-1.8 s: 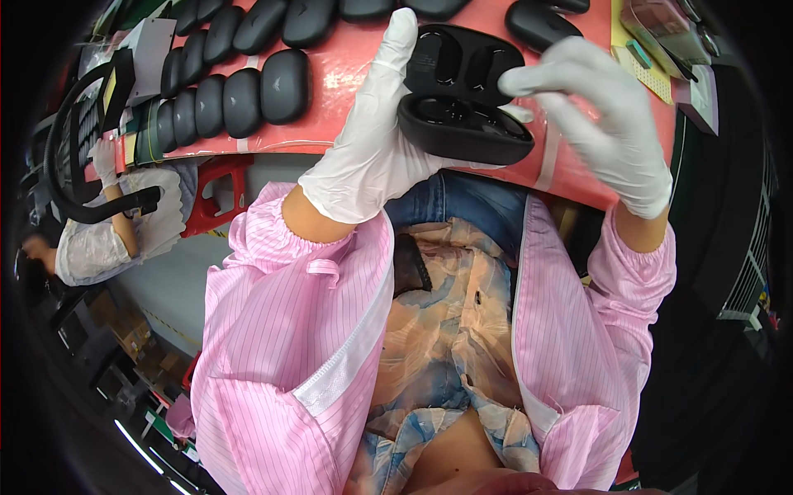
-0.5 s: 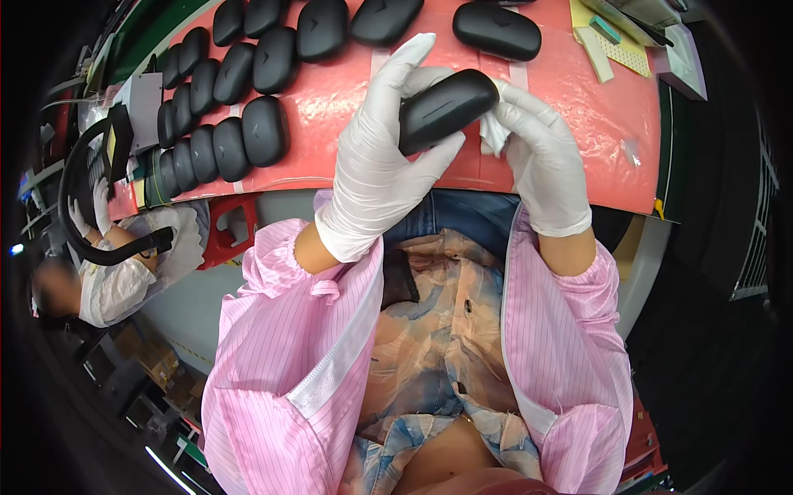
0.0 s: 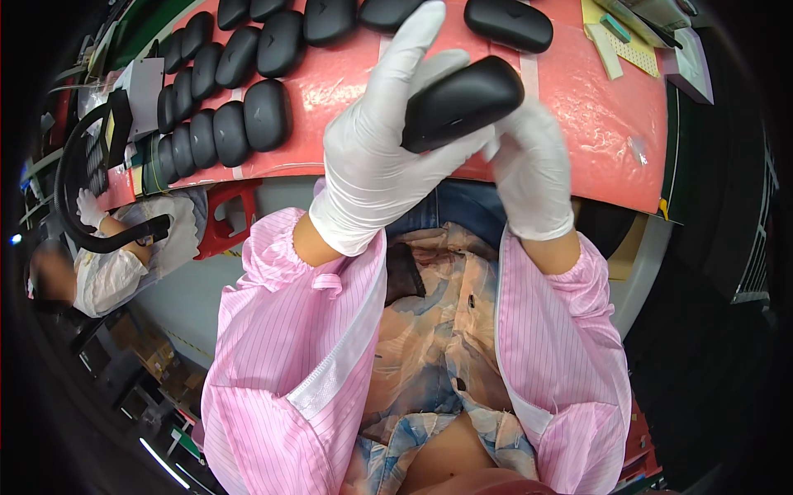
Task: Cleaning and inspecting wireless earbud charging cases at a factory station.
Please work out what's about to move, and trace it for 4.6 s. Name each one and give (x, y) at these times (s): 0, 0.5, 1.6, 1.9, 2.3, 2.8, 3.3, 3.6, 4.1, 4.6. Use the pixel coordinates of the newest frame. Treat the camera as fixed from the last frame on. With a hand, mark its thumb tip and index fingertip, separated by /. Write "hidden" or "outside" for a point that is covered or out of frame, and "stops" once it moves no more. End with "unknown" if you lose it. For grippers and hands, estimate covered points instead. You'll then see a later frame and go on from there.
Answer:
black earbud charging case: (462, 103) (435, 105) (388, 101) (398, 94) (396, 97) (464, 111) (654, 105) stops
black earbud charging case: (508, 22) (508, 22) (508, 22) (508, 22) (508, 22) (508, 22) (511, 35) (551, 99) (510, 116) (523, 101)
small white cleaning cloth: (492, 144) (510, 87) (533, 90) (396, 129) (438, 118) (467, 116) (489, 114) hidden hidden hidden
left hand: (465, 125)/(421, 8) (456, 124)/(447, 72) (315, 38)/(462, 46) (334, 40)/(440, 37) (330, 34)/(450, 29) (456, 79)/(469, 51) (498, 55)/(520, 2) (544, 136)/(541, 64) (508, 170)/(503, 77) (505, 162)/(493, 86)
right hand: (499, 103)/(478, 86) (514, 74)/(495, 41) (549, 90)/(527, 53) (447, 136)/(393, 128) (455, 126)/(414, 119) (472, 156)/(502, 83) (663, 112)/(677, 104) (541, 152)/(586, 77) (526, 164)/(537, 87) (516, 169)/(531, 147)

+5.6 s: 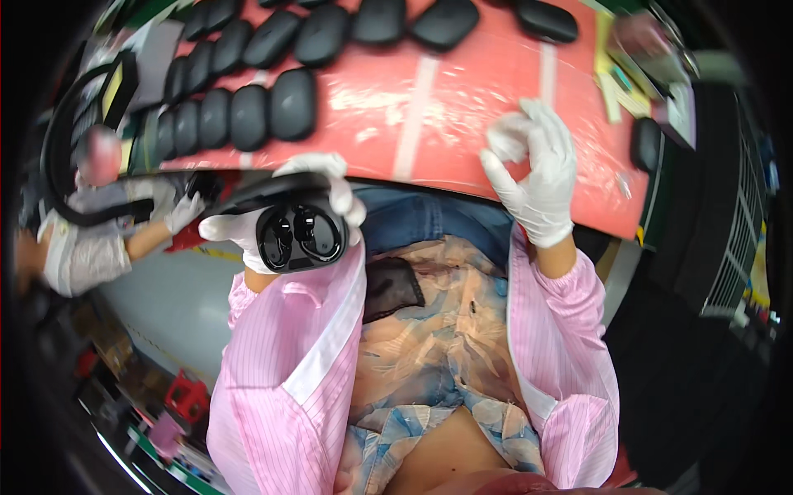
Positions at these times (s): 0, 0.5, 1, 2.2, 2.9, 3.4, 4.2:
black earbud charging case: (295, 226) (271, 215) (232, 187) (206, 216) (313, 146) (330, 128) (364, 109)
small white cleaning cloth: (508, 136) hidden hidden hidden (381, 102) (497, 40) (415, 125)
left hand: (196, 236)/(338, 161) (237, 211)/(277, 188) (208, 197)/(232, 180) (146, 246)/(211, 155) (226, 130)/(355, 67) (234, 111)/(358, 62) (267, 72)/(401, 34)
right hand: (505, 144)/(514, 124) (516, 149)/(506, 131) (517, 141)/(510, 125) (472, 133)/(459, 119) (420, 134)/(377, 126) (537, 59)/(513, 37) (482, 126)/(436, 111)

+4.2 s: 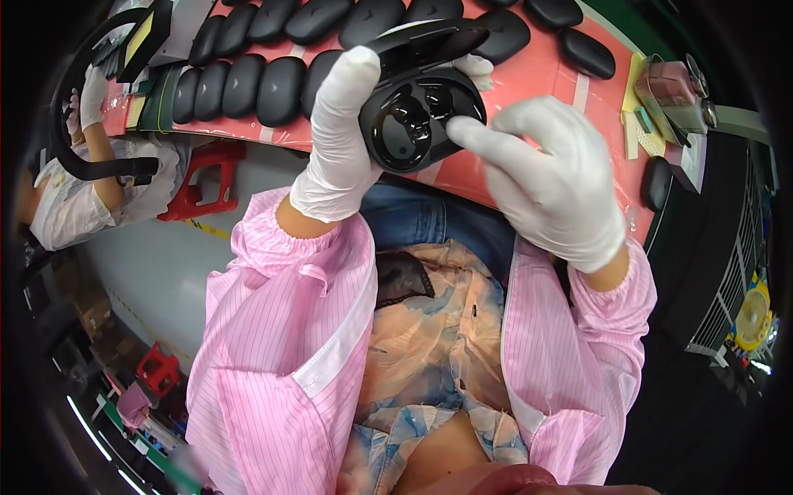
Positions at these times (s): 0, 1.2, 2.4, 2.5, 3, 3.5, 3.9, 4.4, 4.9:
black earbud charging case: (421, 101) (482, 178) (493, 149) (493, 164) (519, 153) (517, 155) (504, 150) (539, 162) (540, 164)
small white cleaning cloth: (461, 130) (481, 181) (478, 169) (549, 145) (564, 162) (559, 154) (563, 155) (574, 149) (528, 170)
left hand: (330, 35)/(466, 35) (452, 84)/(520, 136) (466, 114)/(497, 132) (471, 121)/(503, 142) (507, 177)/(523, 89) (509, 170)/(533, 75) (508, 179)/(536, 111) (532, 216)/(546, 96) (527, 210)/(551, 97)
right hand: (525, 144)/(487, 120) (529, 183)/(497, 167) (519, 183)/(511, 159) (544, 172)/(539, 145) (559, 163)/(556, 129) (545, 181)/(539, 149) (553, 178)/(574, 136) (565, 176)/(582, 144) (567, 187)/(558, 169)

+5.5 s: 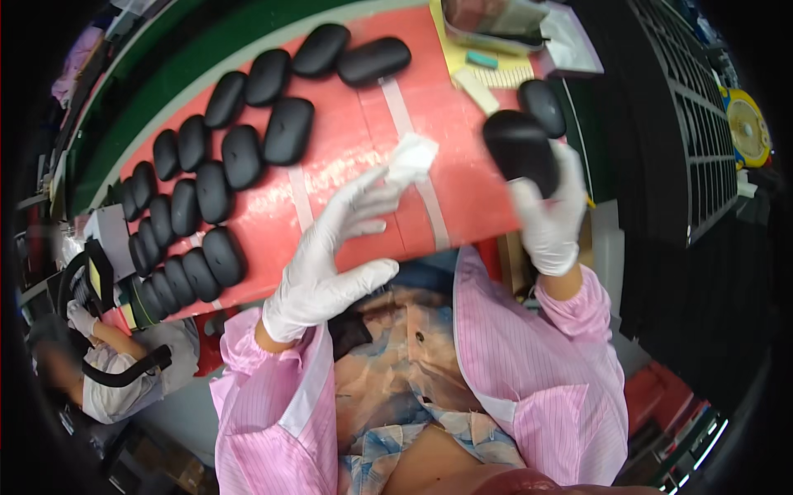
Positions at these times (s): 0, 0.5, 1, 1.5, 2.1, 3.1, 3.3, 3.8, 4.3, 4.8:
black earbud charging case: (543, 106) (542, 104) (694, 146) hidden hidden hidden hidden hidden hidden hidden
black earbud charging case: (520, 152) (524, 144) (671, 192) hidden hidden hidden hidden hidden hidden hidden
black earbud charging case: hidden outside outside (290, 12) (370, 241) (376, 265) (366, 277) (234, 314) (190, 312) (214, 323)
small white cleaning cloth: (411, 158) (411, 158) (411, 158) (411, 158) (411, 158) (411, 158) (411, 158) (446, 85) (481, 17) outside
left hand: (403, 273)/(376, 170) outside outside (283, 28)/outside (394, 261)/(380, 196) (323, 229)/(392, 208) (283, 264)/(398, 209) (207, 321)/(234, 295) (177, 327)/(182, 306) (174, 359)/(215, 269)
right hand: (510, 185)/(518, 145) (535, 156)/(542, 131) (678, 206)/(688, 183) (699, 145)/(705, 124) (414, 239)/(398, 187) (557, 177)/(555, 166) (529, 186)/(524, 162) (413, 176)/(404, 169) (423, 184)/(405, 173) outside

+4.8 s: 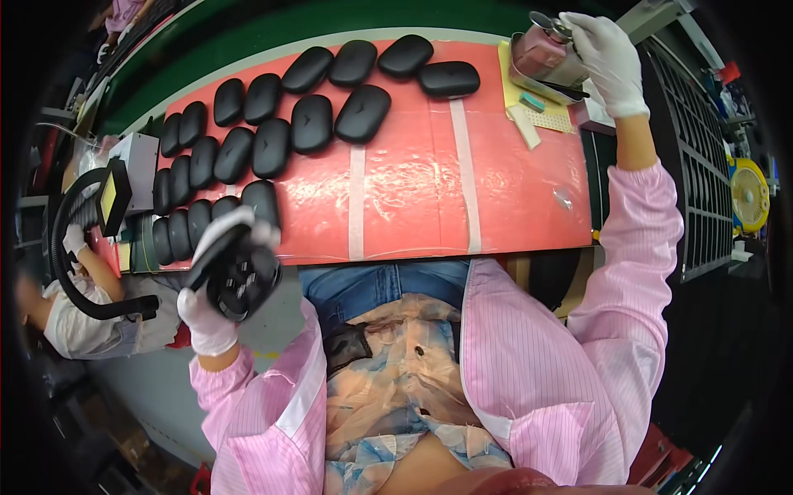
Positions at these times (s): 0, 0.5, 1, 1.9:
black earbud charging case: (238, 272) (364, 163) (375, 194) (392, 200)
small white cleaning cloth: (567, 21) (401, 155) (420, 178) (390, 209)
left hand: (175, 302)/(243, 224) (267, 129)/(389, 96) (284, 163)/(398, 127) (354, 141)/(412, 144)
right hand: (566, 28)/(562, 18) (462, 155)/(417, 140) (455, 178)/(426, 175) (424, 208)/(400, 207)

